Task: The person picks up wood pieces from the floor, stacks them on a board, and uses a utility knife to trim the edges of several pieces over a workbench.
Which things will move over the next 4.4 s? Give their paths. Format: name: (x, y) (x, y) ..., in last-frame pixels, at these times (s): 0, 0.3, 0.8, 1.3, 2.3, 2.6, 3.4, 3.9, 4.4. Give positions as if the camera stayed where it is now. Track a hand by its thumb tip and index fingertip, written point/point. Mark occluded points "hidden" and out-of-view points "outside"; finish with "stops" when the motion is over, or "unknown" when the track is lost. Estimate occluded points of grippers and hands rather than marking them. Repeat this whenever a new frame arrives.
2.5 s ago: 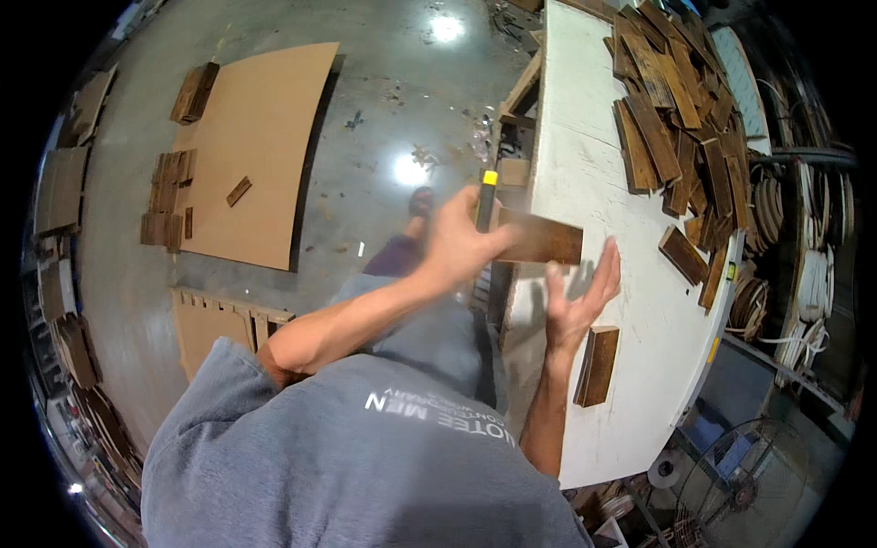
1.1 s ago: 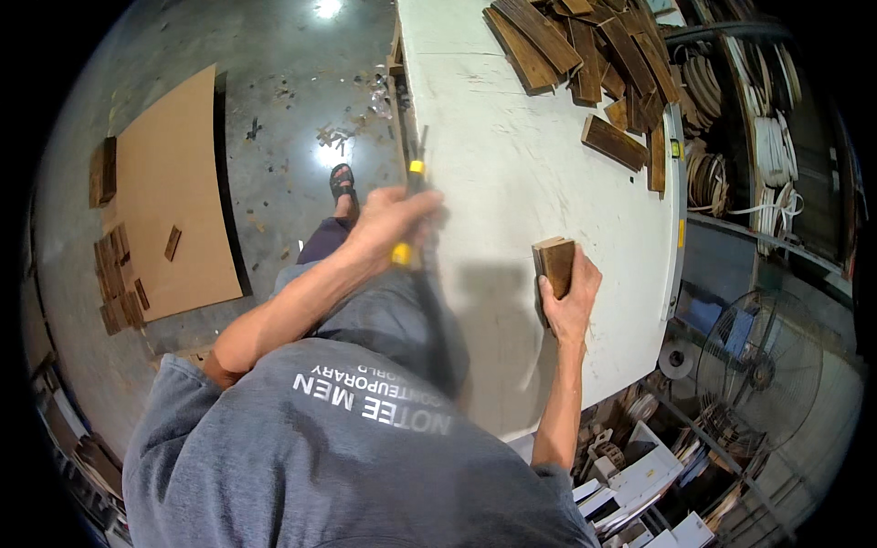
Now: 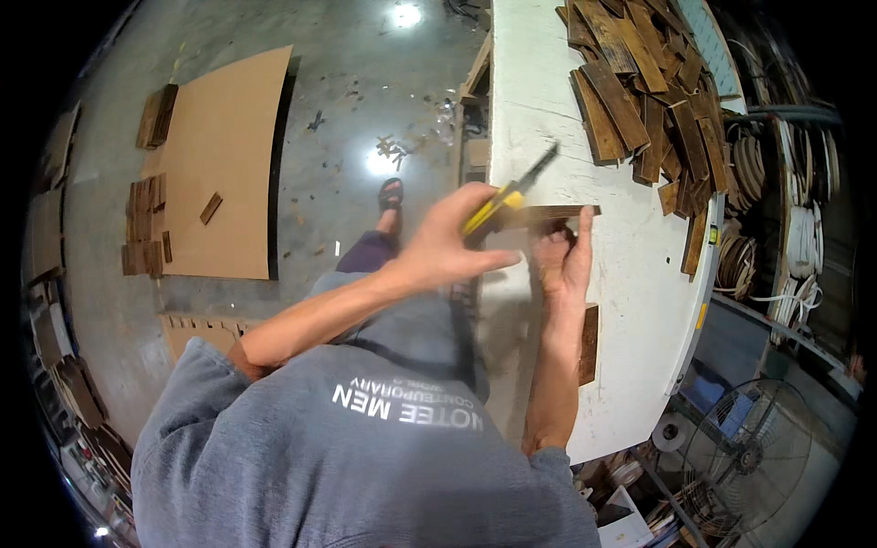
yellow and black utility knife: (496, 208) (471, 181) (427, 209) (441, 255) (407, 234) (419, 238) (384, 222) (476, 212) (488, 246)
short dark brown wood piece: (548, 215) (521, 223) (511, 235) (507, 230) (554, 282) (585, 329) stops
long golden-brown wood piece: (598, 118) (598, 118) (598, 118) (598, 118) (598, 118) (598, 118) (598, 148) (534, 249) (521, 251)
left hand: (513, 254)/(510, 202) (485, 205)/(477, 191) (431, 211)/(433, 238) (456, 253)/(458, 264) (416, 230)/(422, 239) (428, 236)/(427, 251) (389, 221)/(396, 223) (476, 211)/(480, 213) (502, 294)/(503, 262)
right hand: (592, 208)/(564, 200) (536, 263)/(554, 251) (485, 237)/(505, 196) (481, 230)/(511, 196) (531, 289)/(569, 253) (567, 329)/(602, 313) (600, 178)/(625, 173) (607, 260)/(625, 212) (583, 208)/(588, 178)

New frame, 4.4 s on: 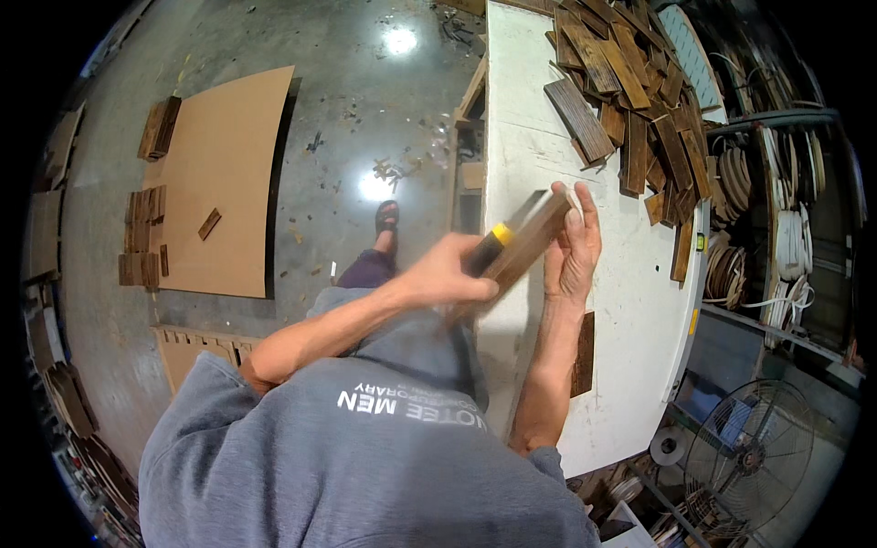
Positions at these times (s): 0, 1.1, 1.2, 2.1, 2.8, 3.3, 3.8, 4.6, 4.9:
yellow and black utility knife: (486, 251) (437, 248) (441, 247) (443, 241) (450, 248) (448, 245) (427, 228) (451, 201) (450, 178)
long golden-brown wood piece: (518, 255) (501, 228) (500, 227) (499, 227) (498, 225) (498, 223) (498, 224) (491, 237) (510, 224)
left hand: (501, 294)/(500, 267) (449, 249)/(457, 236) (452, 250)/(457, 239) (449, 243)/(457, 247) (452, 250)/(459, 243) (451, 250)/(458, 238) (446, 233)/(444, 244) (461, 241)/(466, 215) (478, 193)/(480, 193)
right hand: (574, 212)/(577, 187) (481, 234)/(503, 197) (481, 234)/(503, 197) (481, 230)/(504, 195) (482, 233)/(504, 195) (482, 231)/(505, 195) (481, 228)/(507, 197) (504, 269)/(525, 207) (487, 241)/(507, 196)

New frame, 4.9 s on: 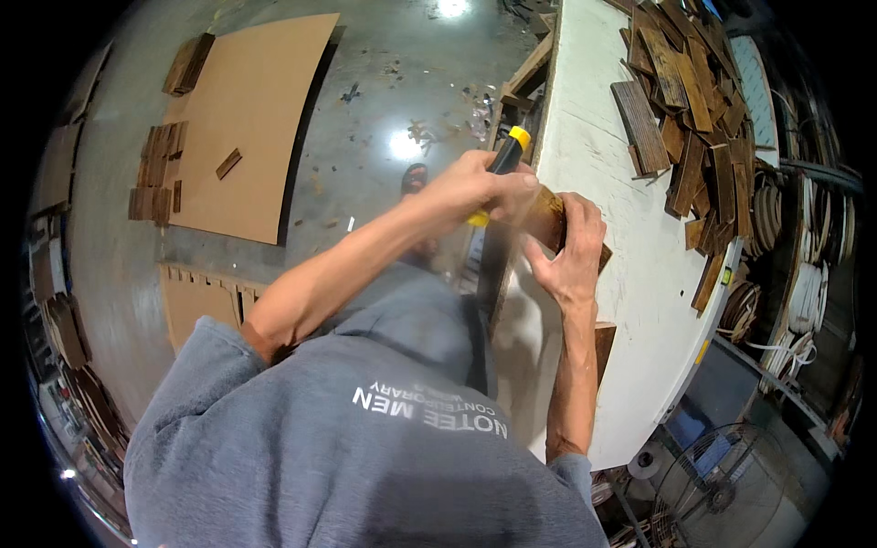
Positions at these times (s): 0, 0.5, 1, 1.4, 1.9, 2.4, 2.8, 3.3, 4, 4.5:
yellow and black utility knife: (503, 163) (502, 159) (472, 215) (490, 241) (466, 265) (497, 230) (467, 268) (403, 226) (409, 217) (425, 164)
long golden-brown wood piece: (559, 226) (554, 227) (557, 225) (554, 223) (550, 221) (553, 219) (547, 219) (616, 344) (602, 362) (602, 362)
long grey-brown wood piece: (640, 127) (640, 127) (640, 127) (640, 127) (640, 127) (640, 127) (640, 127) (640, 127) (644, 126) (590, 182)
left hand: (532, 187)/(531, 185) (523, 162)/(521, 174) (477, 209)/(472, 238) (501, 243)/(505, 252) (476, 251)/(480, 259) (503, 232)/(500, 253) (477, 261)/(471, 271) (410, 214)/(411, 226) (416, 211)/(415, 222) (440, 158)/(442, 165)
right hand: (528, 237)/(559, 195) (512, 205)/(545, 178) (535, 223)/(553, 182) (532, 223)/(551, 182) (530, 222)/(549, 184) (533, 220)/(553, 182) (532, 220)/(549, 184) (601, 342)/(640, 318) (640, 174)/(668, 158) (605, 228)/(628, 198)

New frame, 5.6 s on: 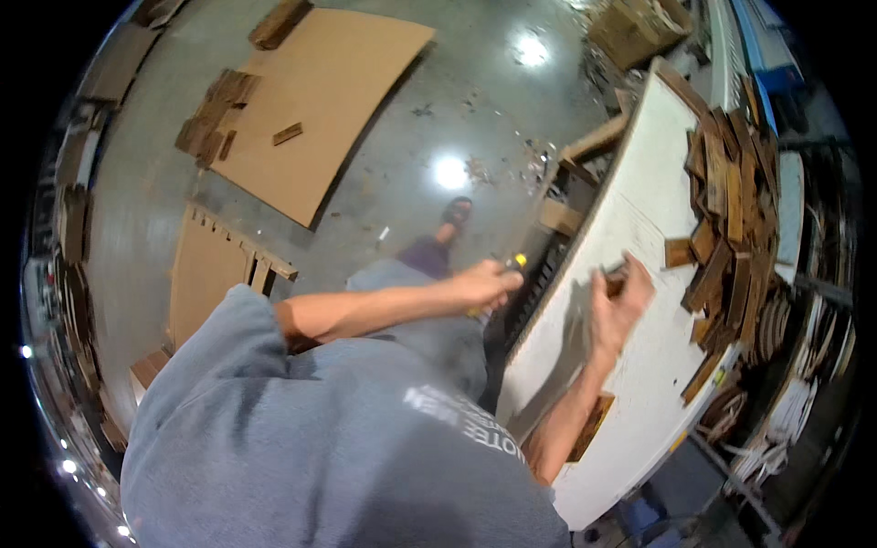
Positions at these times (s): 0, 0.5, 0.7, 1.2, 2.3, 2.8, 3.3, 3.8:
yellow and black utility knife: (504, 275) (523, 287) (527, 287) (512, 297) (536, 244) (502, 202) (497, 262) (515, 295)
long grey-brown wood piece: (615, 279) (579, 301) (579, 301) (576, 302) (564, 300) (580, 316) (578, 320) (566, 308)
left hand: (515, 280)/(506, 294) (530, 293)/(538, 281) (537, 295)/(543, 283) (521, 297)/(516, 305) (536, 285)/(532, 263) (527, 199)/(518, 207) (504, 258)/(501, 270) (524, 299)/(534, 288)
right hand: (597, 278)/(625, 257) (559, 286)/(593, 264) (558, 286)/(592, 263) (557, 289)/(588, 264) (570, 327)/(622, 307) (561, 284)/(601, 273) (558, 281)/(599, 271) (548, 298)/(584, 275)

